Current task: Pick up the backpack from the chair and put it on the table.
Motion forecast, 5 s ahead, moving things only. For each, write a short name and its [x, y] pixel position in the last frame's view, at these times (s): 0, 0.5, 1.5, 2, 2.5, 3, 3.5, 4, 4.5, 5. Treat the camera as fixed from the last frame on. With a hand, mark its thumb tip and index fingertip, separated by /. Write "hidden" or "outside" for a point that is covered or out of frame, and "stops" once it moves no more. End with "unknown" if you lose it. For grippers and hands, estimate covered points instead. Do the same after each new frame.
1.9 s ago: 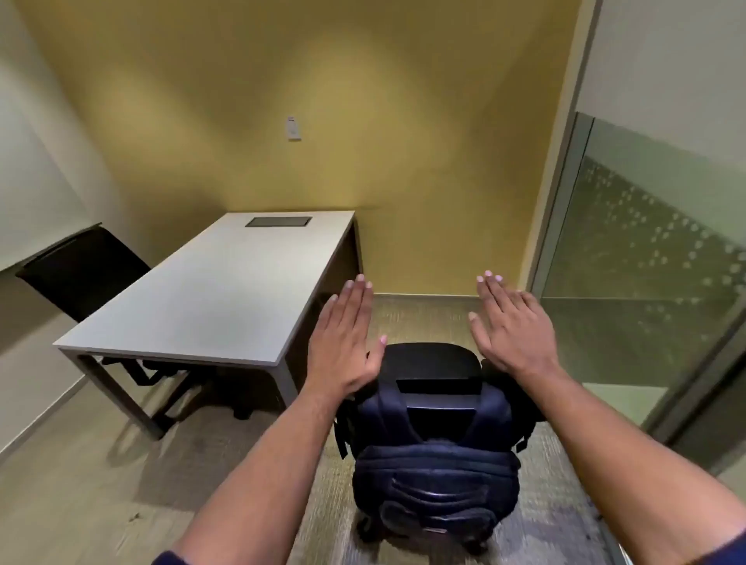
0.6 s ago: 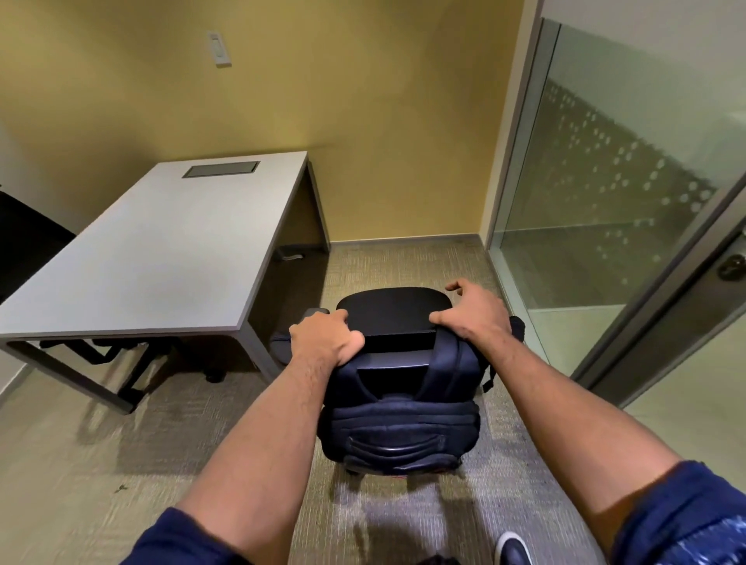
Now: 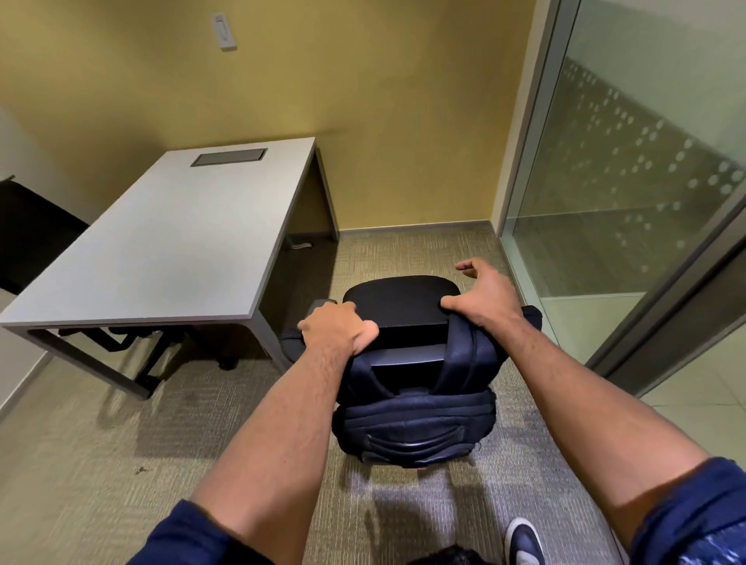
black backpack: [415, 419] [409, 448] [411, 496] [417, 522] [479, 534] [543, 502] [617, 457] [649, 394] [658, 325] [639, 216]
left hand: [360, 329]/[349, 320] [351, 343]/[332, 342] [308, 378]/[265, 400] [334, 404]/[285, 437] [451, 486]/[393, 474] [481, 563]/[431, 514] [578, 479]/[554, 430] [635, 369]/[595, 367] [659, 258]/[631, 269] [659, 128]/[625, 145]
right hand: [444, 301]/[457, 268] [447, 304]/[464, 273] [514, 321]/[530, 304] [512, 330]/[526, 318] [547, 341]/[557, 326] [577, 361]/[591, 342] [633, 322]/[647, 298] [662, 252]/[683, 229] [657, 232]/[667, 204] [680, 172]/[663, 148]

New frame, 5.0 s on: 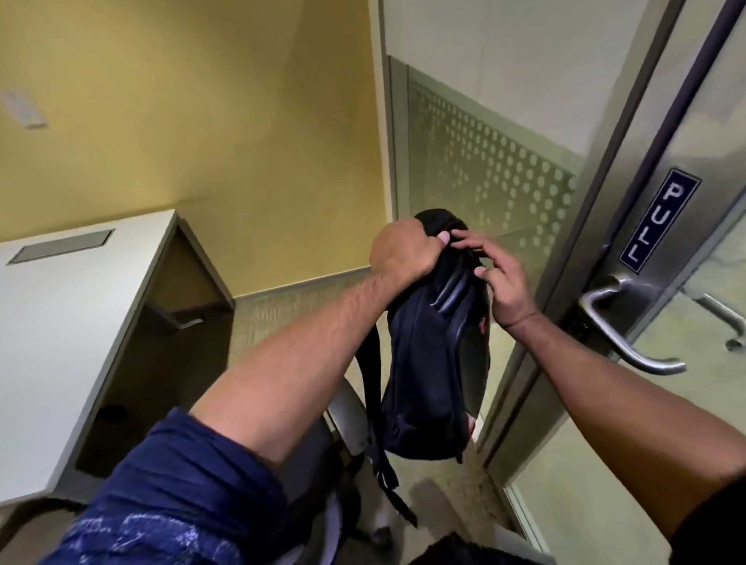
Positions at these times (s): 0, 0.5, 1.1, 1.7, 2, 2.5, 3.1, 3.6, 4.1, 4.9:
black backpack: [431, 350] [367, 280] [301, 279] [278, 285] [278, 257] [269, 207] [252, 218] [213, 211] [141, 189] [101, 185]
left hand: [445, 230]/[420, 247] [367, 180]/[350, 195] [272, 188]/[266, 199] [253, 192]/[245, 204] [253, 181]/[248, 192] [249, 140]/[242, 149] [224, 142]/[216, 152] [158, 140]/[156, 143] [82, 109]/[79, 115] [39, 124]/[37, 130]
right hand: [476, 276]/[456, 249] [382, 208]/[377, 196] [294, 213]/[288, 201] [267, 220]/[264, 206] [268, 200]/[264, 191] [270, 160]/[263, 152] [246, 160]/[235, 151] [174, 160]/[177, 142] [125, 149]/[109, 126] [95, 151]/[72, 133]

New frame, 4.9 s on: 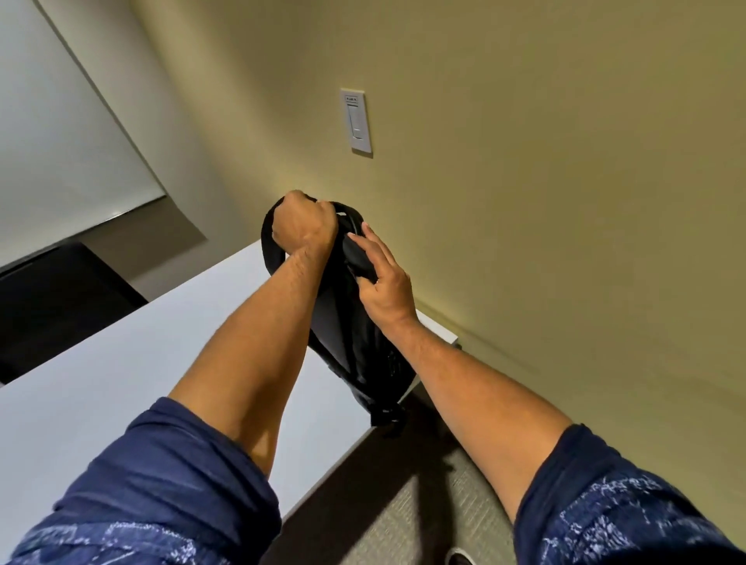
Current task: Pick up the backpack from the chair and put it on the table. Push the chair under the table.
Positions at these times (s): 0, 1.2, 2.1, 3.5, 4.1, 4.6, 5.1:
black backpack: [352, 320] [383, 293] [371, 293] stops
left hand: [313, 204]/[311, 209] [400, 239]/[386, 216] [182, 448]/[147, 399] outside outside unknown
right hand: [368, 283]/[355, 236] [424, 244]/[411, 199] [261, 419]/[269, 365] outside outside outside unknown

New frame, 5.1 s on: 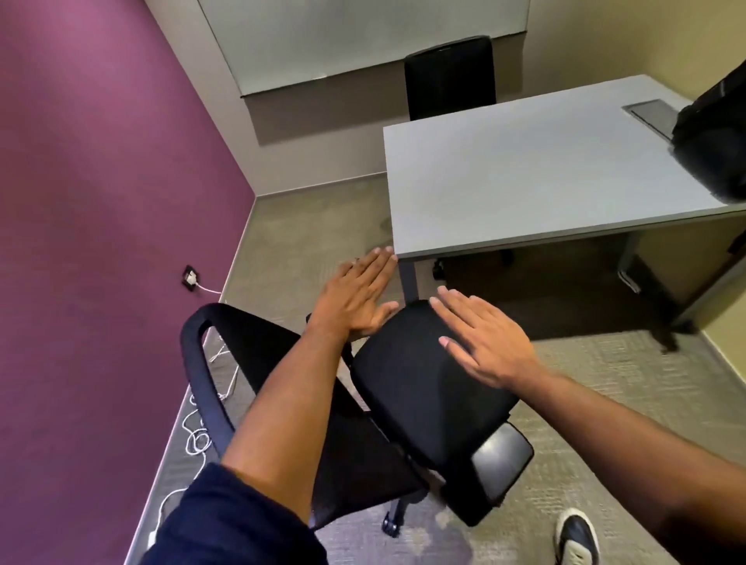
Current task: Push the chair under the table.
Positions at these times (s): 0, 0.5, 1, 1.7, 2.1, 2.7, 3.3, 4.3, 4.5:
black office chair: [379, 414] [379, 414] [379, 414] [284, 404] [281, 402] [331, 388] [387, 374] [523, 338] [558, 334]
left hand: [395, 299]/[389, 254] [291, 349]/[273, 314] [293, 346]/[272, 337] [220, 363]/[255, 322] [218, 385]/[250, 344] [292, 416]/[307, 367] [382, 398]/[399, 365] [543, 374]/[548, 342] [587, 369]/[585, 340]
right hand: [443, 337]/[437, 296] [326, 455]/[286, 424] [264, 415]/[265, 373] [199, 424]/[252, 346] [217, 438]/[267, 350] [313, 447]/[325, 362] [387, 433]/[401, 370] [571, 395]/[554, 339] [621, 395]/[588, 337]

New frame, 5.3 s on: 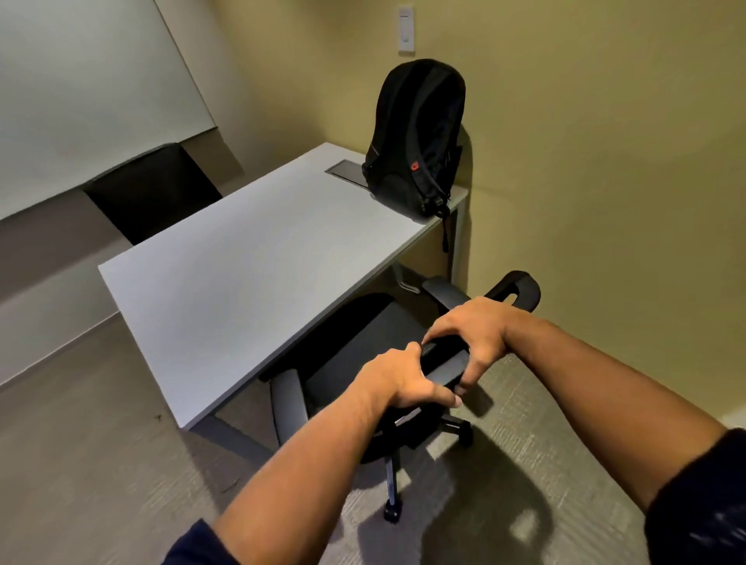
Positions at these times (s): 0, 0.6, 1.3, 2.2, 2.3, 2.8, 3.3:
black office chair: [390, 379] [394, 324] [408, 273] [371, 271] [371, 266] [373, 257] [368, 259]
left hand: [462, 401]/[420, 358] [443, 342]/[398, 345] [447, 270]/[390, 293] [397, 263]/[353, 282] [397, 260]/[352, 279] [381, 264]/[331, 273] [379, 246]/[345, 256]
right hand: [454, 391]/[419, 343] [432, 327]/[408, 295] [429, 262]/[399, 252] [386, 255]/[362, 247] [384, 250]/[358, 243] [370, 260]/[350, 248] [369, 254]/[345, 246]

